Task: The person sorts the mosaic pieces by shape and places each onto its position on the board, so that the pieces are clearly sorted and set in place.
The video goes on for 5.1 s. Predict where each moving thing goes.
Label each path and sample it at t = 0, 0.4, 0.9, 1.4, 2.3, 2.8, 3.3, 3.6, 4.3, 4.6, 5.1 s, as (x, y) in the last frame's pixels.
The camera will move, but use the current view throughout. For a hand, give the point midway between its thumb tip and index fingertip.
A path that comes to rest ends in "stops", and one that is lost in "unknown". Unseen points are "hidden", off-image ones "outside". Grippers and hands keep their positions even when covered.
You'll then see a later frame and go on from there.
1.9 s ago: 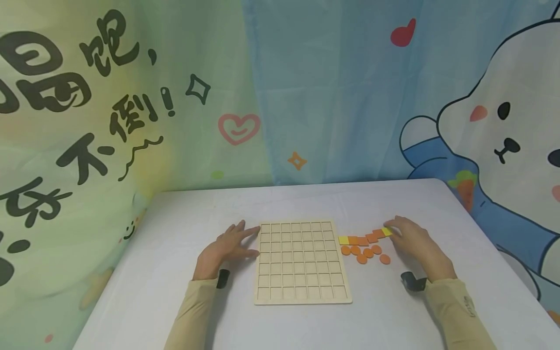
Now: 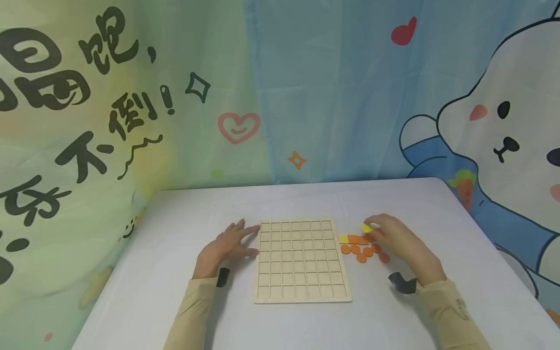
yellow square tile: (367, 228) (352, 233) (342, 236) (337, 238) (331, 242) stops
right hand: (371, 228) (357, 232) (348, 234) (342, 236) (337, 241) (338, 240) (339, 242) (339, 241) (341, 234) (344, 233) (352, 230)

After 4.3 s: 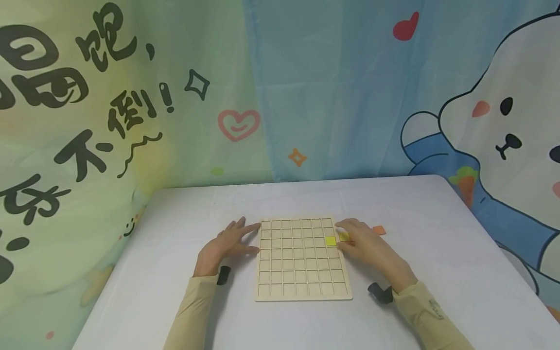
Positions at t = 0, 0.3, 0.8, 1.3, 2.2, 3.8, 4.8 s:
right hand: (342, 233) (345, 231) (352, 228) (360, 226) (378, 225) stops

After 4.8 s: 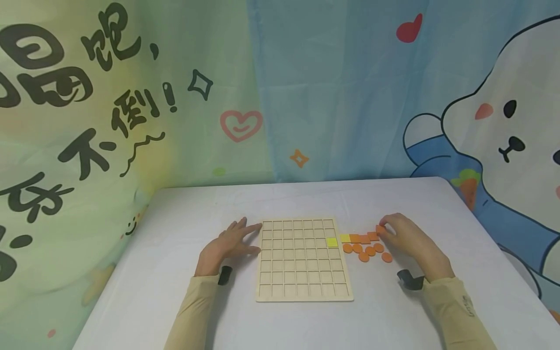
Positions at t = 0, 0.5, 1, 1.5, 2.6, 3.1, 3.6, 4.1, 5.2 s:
orange square tile: (381, 230) (377, 229) (370, 231) (365, 231) (353, 233) (347, 234) (337, 236) (327, 239) (322, 241)
right hand: (382, 230) (379, 230) (372, 231) (367, 231) (356, 232) (350, 231) (339, 233) (330, 236) (326, 239)

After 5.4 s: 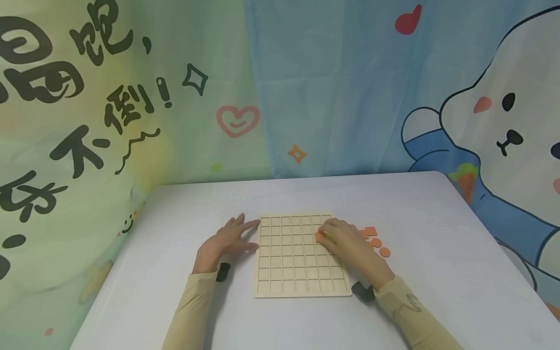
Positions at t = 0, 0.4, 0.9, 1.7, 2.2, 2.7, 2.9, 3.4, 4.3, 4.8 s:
right hand: (324, 235) (328, 235) (327, 235) (348, 226) (367, 224) (373, 226) (373, 228) (374, 230) (368, 228) (362, 230)

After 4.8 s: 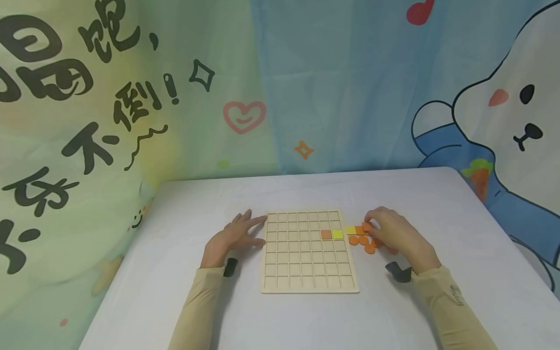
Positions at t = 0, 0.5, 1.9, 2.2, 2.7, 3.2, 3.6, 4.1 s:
orange square tile: (367, 227) (360, 227) (334, 231) (326, 233) (318, 234) stops
right hand: (370, 227) (362, 227) (337, 229) (331, 231) (322, 233) stops

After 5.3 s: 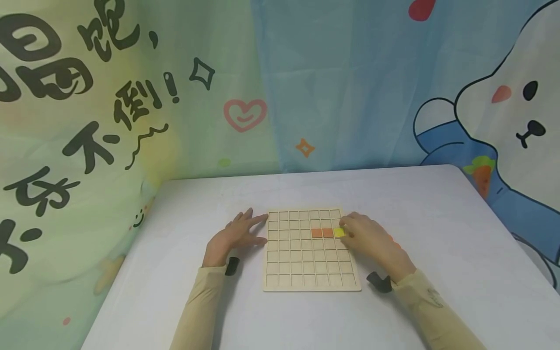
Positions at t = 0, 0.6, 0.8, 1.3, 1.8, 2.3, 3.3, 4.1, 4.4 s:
right hand: (347, 230) (365, 227) (368, 226) (376, 227) stops

